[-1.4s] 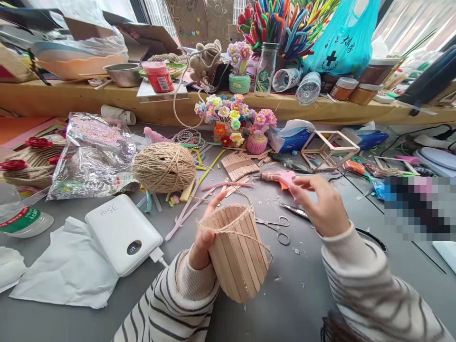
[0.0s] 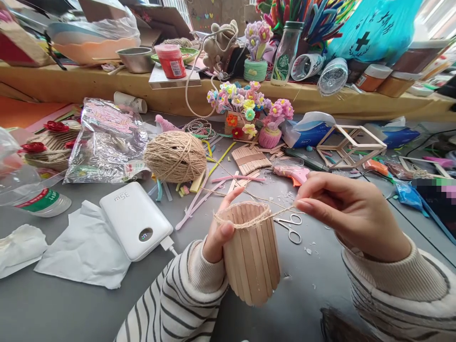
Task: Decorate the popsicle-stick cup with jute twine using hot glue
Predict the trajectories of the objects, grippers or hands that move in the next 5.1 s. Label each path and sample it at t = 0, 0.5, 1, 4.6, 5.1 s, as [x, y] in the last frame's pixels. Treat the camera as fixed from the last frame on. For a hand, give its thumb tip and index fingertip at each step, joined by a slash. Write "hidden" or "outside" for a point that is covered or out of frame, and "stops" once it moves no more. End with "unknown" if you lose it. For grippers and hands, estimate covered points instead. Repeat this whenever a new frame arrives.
popsicle-stick cup: [250, 252] [249, 256] [249, 261] [240, 279] [257, 226]
strand of jute twine: [255, 221] [253, 225] [252, 227] [252, 227] [258, 212]
left hand: [233, 222]/[243, 188] [227, 225]/[244, 187] [224, 226]/[248, 189] [218, 202]/[269, 204] [266, 238]/[255, 194]
right hand: [292, 203]/[297, 209] [286, 208]/[292, 214] [282, 210]/[288, 217] [277, 243]/[283, 248] [276, 223]/[271, 226]

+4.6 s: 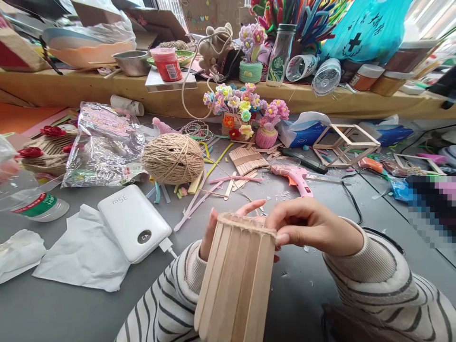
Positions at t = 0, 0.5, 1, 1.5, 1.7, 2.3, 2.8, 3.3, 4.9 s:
popsicle-stick cup: [237, 277] [254, 225] [252, 225] [253, 225] [253, 226] [251, 229] [252, 234] [253, 239] hidden
strand of jute twine: [248, 226] [255, 212] [253, 214] [252, 213] [251, 220] [253, 217] [253, 217] [253, 214] [245, 243]
left hand: [215, 203]/[266, 203] [262, 237]/[252, 194] [270, 234]/[254, 197] [270, 232]/[253, 196] [266, 226]/[253, 197] [249, 216]/[246, 197] [242, 214]/[253, 200] [238, 208]/[262, 205] unknown
right hand: [272, 242]/[278, 246] [271, 222]/[267, 226] [268, 221]/[260, 222] [264, 218]/[258, 224] [262, 224]/[254, 229] [273, 215]/[260, 191] [274, 215]/[265, 195] [275, 213]/[270, 195] [276, 238]/[260, 223]

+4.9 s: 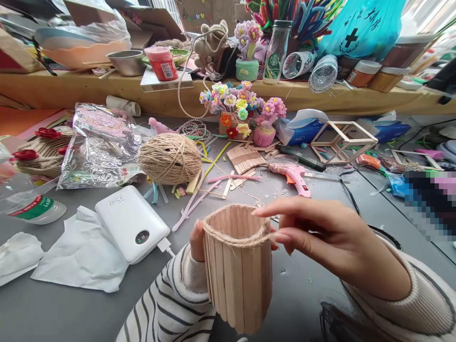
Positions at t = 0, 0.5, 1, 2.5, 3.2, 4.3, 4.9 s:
popsicle-stick cup: hidden hidden hidden [254, 228] [243, 213] [251, 225] [246, 219]
strand of jute twine: [241, 241] [241, 245] [242, 230] [258, 195] [247, 198] [251, 207] [246, 211]
right hand: [272, 236]/[256, 221] [267, 237]/[257, 241] [268, 222]/[260, 227] [286, 178]/[272, 175] [271, 200]/[272, 200] [266, 212]/[270, 214] [261, 232]/[265, 227]

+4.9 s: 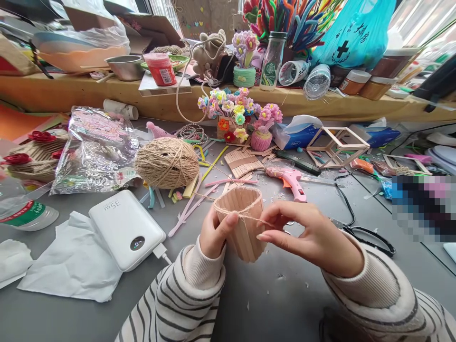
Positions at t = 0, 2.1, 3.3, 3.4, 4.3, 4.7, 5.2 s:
popsicle-stick cup: [243, 223] [233, 219] [240, 223] stops
pink hot glue gun: [288, 178] [296, 177] [311, 201] stops
strand of jute twine: [244, 216] [230, 216] [242, 215] stops
left hand: [231, 213]/[242, 196] [220, 210]/[231, 187] [234, 216]/[235, 193] [235, 217]/[235, 194] [234, 214]/[235, 194] stops
right hand: [258, 237]/[262, 232] [290, 183]/[289, 181] [296, 211]/[312, 215] [297, 213]/[310, 214] [299, 213]/[314, 219] stops

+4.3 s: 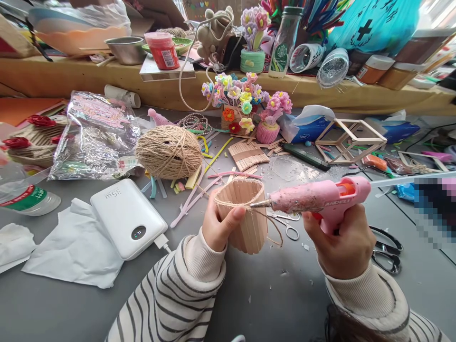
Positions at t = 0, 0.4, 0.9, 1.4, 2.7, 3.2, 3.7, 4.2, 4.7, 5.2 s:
right hand: [307, 209]/[323, 216] [308, 210]/[324, 217] [310, 210]/[323, 217] [311, 208]/[325, 211] [312, 207]/[325, 212] [314, 207]/[326, 213] stops

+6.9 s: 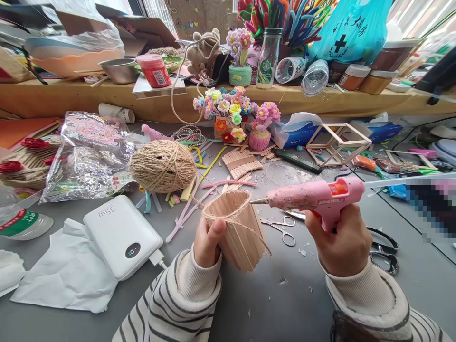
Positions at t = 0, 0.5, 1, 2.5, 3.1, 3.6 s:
strand of jute twine: [234, 221] [234, 223] [236, 223] [233, 228] [234, 229] [233, 232]
left hand: [221, 217]/[237, 197] [219, 219]/[236, 197] [222, 218]/[242, 197] [219, 223]/[237, 199] [217, 222]/[237, 200] [214, 225]/[233, 201]

